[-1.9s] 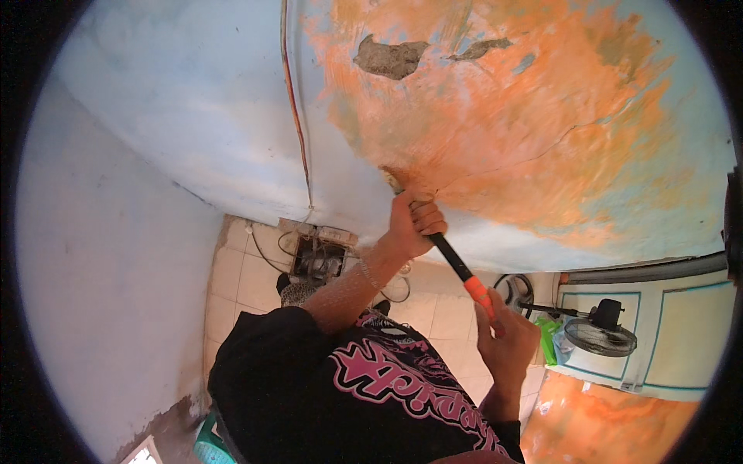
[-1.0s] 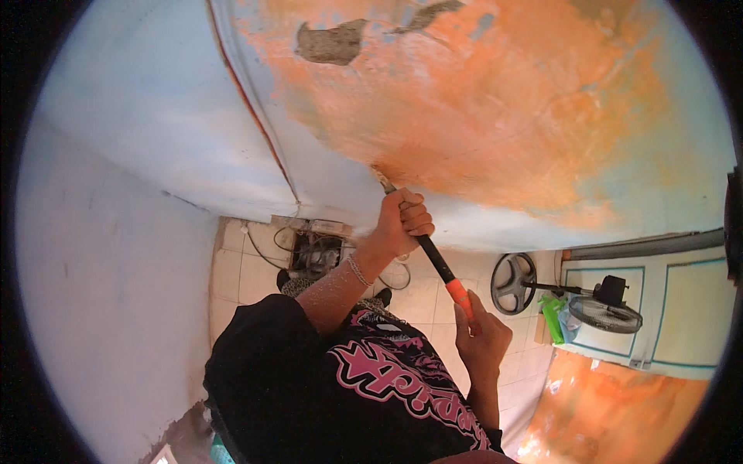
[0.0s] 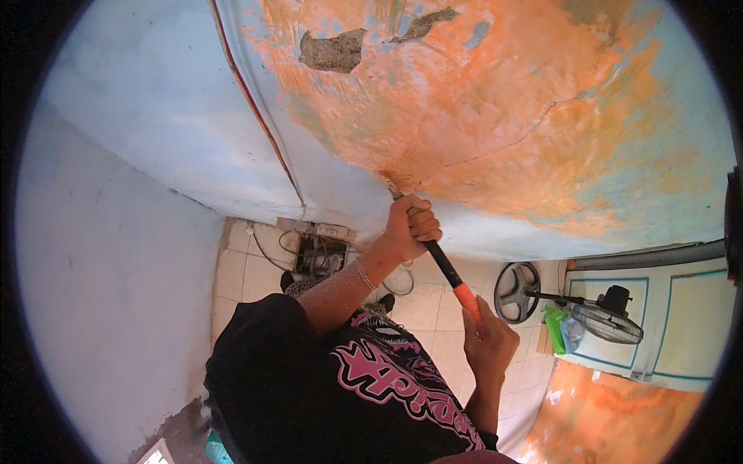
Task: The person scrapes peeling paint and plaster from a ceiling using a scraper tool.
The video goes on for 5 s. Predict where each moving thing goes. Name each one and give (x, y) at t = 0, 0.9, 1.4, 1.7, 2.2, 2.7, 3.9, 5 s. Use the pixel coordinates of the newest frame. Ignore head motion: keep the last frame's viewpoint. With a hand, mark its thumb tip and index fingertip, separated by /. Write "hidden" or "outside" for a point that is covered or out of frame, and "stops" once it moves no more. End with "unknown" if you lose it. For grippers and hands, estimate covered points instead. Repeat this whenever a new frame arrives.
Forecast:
long scraper with black and orange handle: (435, 249) (426, 252) (426, 248) (422, 248) (421, 246) (418, 244) (419, 246) (416, 250)
left hand: (421, 201)/(401, 214) (420, 207)/(398, 218) (420, 204)/(398, 216) (416, 201)/(394, 213) (412, 201)/(392, 213) (405, 195)/(385, 208) (409, 200)/(388, 212) (413, 204)/(391, 216)
right hand: (463, 311)/(476, 296) (452, 313)/(465, 300) (456, 312)/(469, 299) (453, 309)/(466, 297) (452, 309)/(465, 296) (449, 300)/(460, 289) (446, 308)/(456, 299) (442, 308)/(451, 307)

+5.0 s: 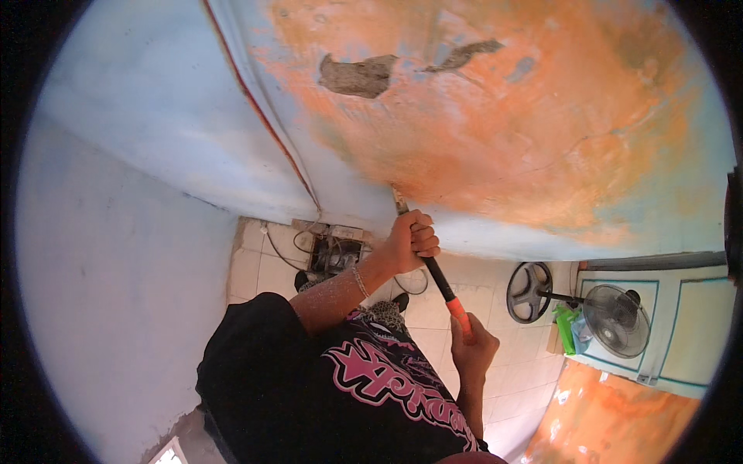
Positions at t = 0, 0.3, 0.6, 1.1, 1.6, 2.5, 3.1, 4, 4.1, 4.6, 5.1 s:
long scraper with black and orange handle: (431, 263) (439, 269) (420, 254) (421, 257) (432, 266) (412, 237) (391, 241) (449, 262) (456, 261) (446, 270) (431, 262)
left hand: (428, 217)/(405, 230) (436, 223)/(414, 234) (412, 211)/(393, 225) (411, 212)/(393, 225) (428, 222)/(408, 232) (394, 192)/(375, 211) (379, 194)/(362, 212) (432, 213)/(413, 230) (438, 212)/(420, 229) (438, 219)/(414, 235) (424, 218)/(402, 233)
right hand: (456, 320)/(464, 318) (461, 320)/(470, 319) (453, 307)/(464, 304) (451, 304)/(462, 303) (450, 316)/(459, 318) (449, 289)/(463, 279) (428, 295)/(441, 282) (477, 308)/(484, 294) (483, 309)/(491, 294) (471, 320)/(482, 307) (468, 316)/(477, 301)

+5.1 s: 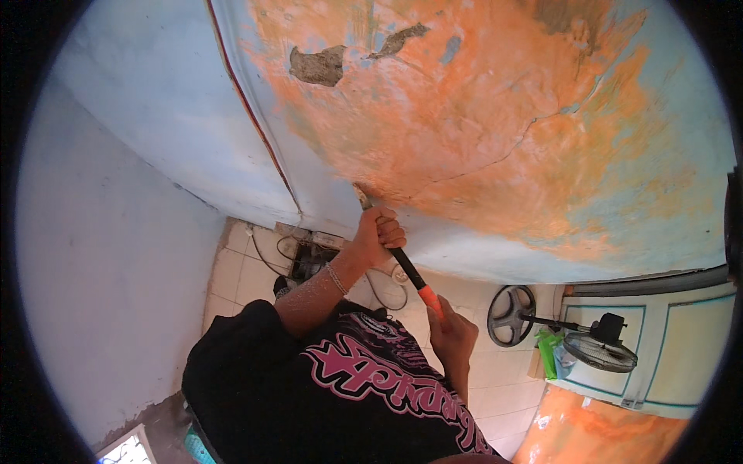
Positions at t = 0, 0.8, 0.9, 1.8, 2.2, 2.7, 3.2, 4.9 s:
long scraper with black and orange handle: (399, 255) (390, 255) (405, 265) (388, 254) (383, 252) (364, 240) stops
left hand: (394, 213)/(373, 226) (385, 213)/(365, 227) (397, 219)/(376, 232) (385, 210)/(362, 223) (380, 208)/(357, 222) (358, 196)/(337, 212) (366, 204)/(342, 217) (367, 198)/(341, 209)
right hand: (434, 313)/(445, 299) (424, 310)/(430, 298) (429, 316)/(435, 304) (423, 309)/(430, 297) (421, 310)/(427, 297) (408, 302)/(416, 288) (400, 311)/(409, 300) (396, 309)/(404, 301)

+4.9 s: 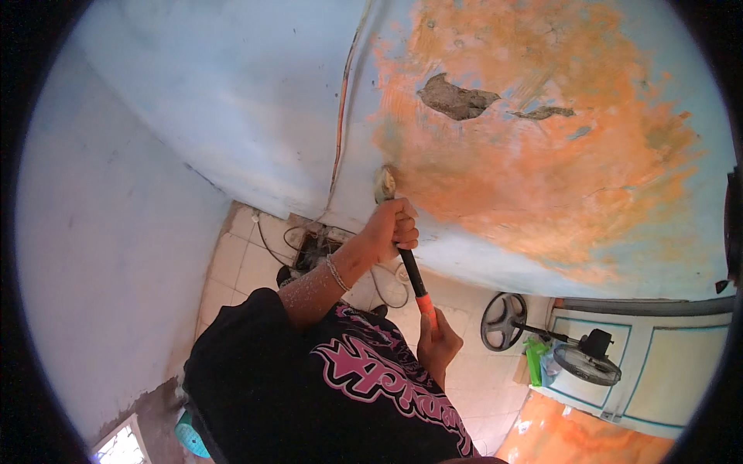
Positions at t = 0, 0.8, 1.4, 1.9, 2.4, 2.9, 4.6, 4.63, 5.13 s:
long scraper with black and orange handle: (406, 255) (405, 253) (417, 267) (407, 251) (394, 235) (411, 249) (396, 244) (395, 247) (396, 253)
left hand: (416, 212)/(390, 219) (414, 207)/(387, 213) (428, 225)/(401, 228) (414, 207)/(390, 213) (397, 187)/(373, 197) (420, 204)/(394, 210) (407, 194)/(389, 205) (408, 198)/(391, 209) (413, 202)/(395, 211)
right hand: (427, 315)/(433, 308) (425, 311)/(429, 308) (426, 321)/(431, 321) (426, 306)/(432, 305) (420, 294)/(428, 291) (426, 309)/(433, 308) (407, 299)/(404, 305) (404, 301)/(401, 309) (400, 299)/(394, 316)

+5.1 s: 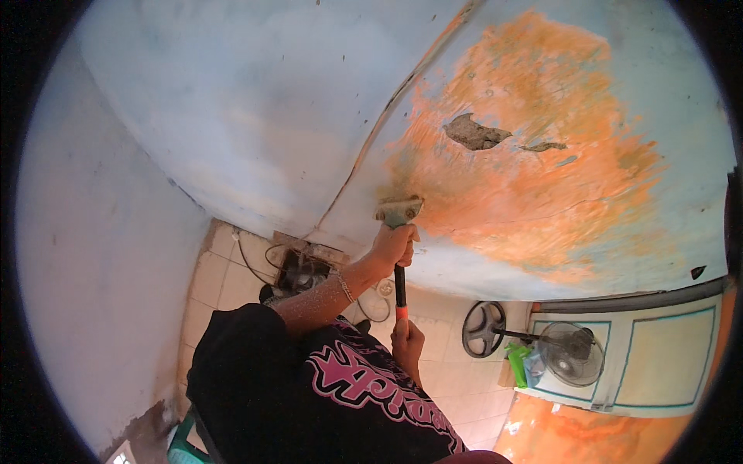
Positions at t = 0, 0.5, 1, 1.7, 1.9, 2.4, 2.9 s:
long scraper with black and orange handle: (399, 274) (407, 257) (410, 267) (409, 256) (408, 271) (410, 273) (409, 279)
left hand: (416, 226)/(401, 235) (425, 216)/(410, 225) (426, 220)/(411, 230) (421, 209)/(404, 219) (425, 223)/(410, 231) (434, 233)/(417, 238) (435, 236)/(419, 240)
right hand: (402, 317)/(397, 333) (409, 307)/(402, 324) (414, 313)/(413, 328) (415, 305)/(417, 319) (413, 315)/(412, 335) (408, 320)/(396, 331) (407, 319)/(401, 335)

